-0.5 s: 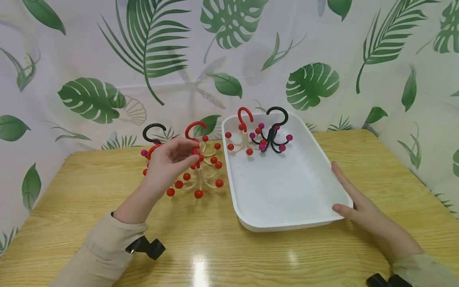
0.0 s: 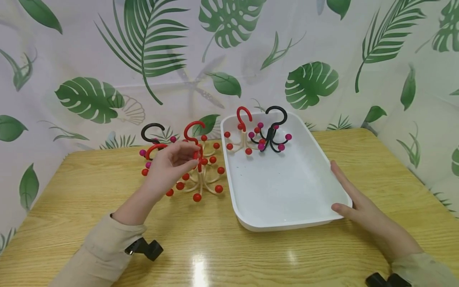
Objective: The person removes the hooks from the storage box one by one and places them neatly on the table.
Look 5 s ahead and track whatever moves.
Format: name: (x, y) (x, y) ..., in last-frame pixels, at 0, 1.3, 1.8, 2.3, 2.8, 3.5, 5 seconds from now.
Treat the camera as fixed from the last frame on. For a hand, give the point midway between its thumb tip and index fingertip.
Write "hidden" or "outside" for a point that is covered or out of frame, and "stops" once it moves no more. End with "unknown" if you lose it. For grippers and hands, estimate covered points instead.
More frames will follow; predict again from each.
beige multi-prong hanger with red hook and red ball tips: (244, 134) (244, 134) (244, 134) (244, 134) (244, 134) (246, 137) (263, 140)
left hand: (208, 154) (205, 155) (214, 144) (247, 132) (260, 120) (261, 119) (276, 118)

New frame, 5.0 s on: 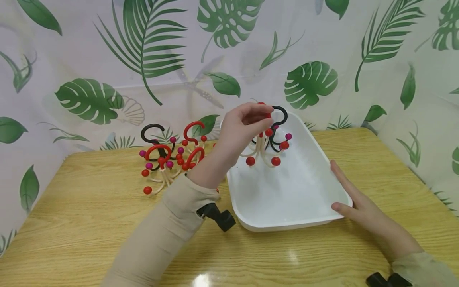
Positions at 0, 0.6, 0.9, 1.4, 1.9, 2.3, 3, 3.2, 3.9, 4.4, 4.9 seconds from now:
beige multi-prong hanger with red hook and red ball tips: (261, 140) (239, 167) (217, 177) (184, 190) (166, 194) (160, 199) stops
left hand: (275, 118) (249, 143) (225, 153) (192, 160) (171, 165) (165, 169) (163, 172) (163, 173) (159, 174) (166, 166) (198, 161)

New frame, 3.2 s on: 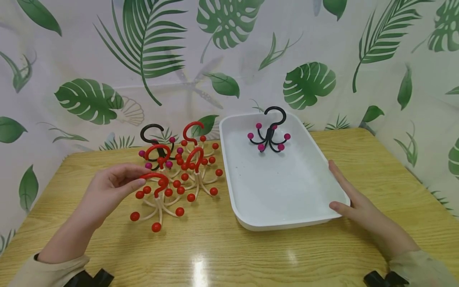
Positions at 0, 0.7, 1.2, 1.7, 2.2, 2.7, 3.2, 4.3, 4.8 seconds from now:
left hand: (162, 173) (159, 174) (165, 166) (197, 161) (243, 157) (271, 145) (283, 132) (287, 122) (291, 122)

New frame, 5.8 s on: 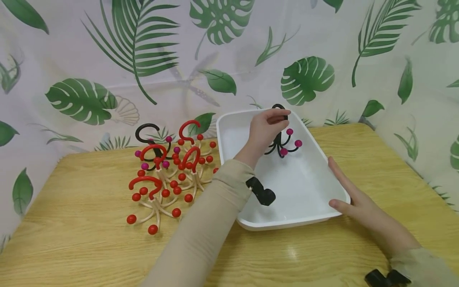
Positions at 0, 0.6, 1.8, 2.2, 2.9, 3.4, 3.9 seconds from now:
black multi-prong hanger with magenta ball tips: (278, 135) (291, 132) (219, 186) (196, 193) (196, 200) stops
left hand: (291, 121) (304, 112) (233, 161) (208, 168) (204, 175) stops

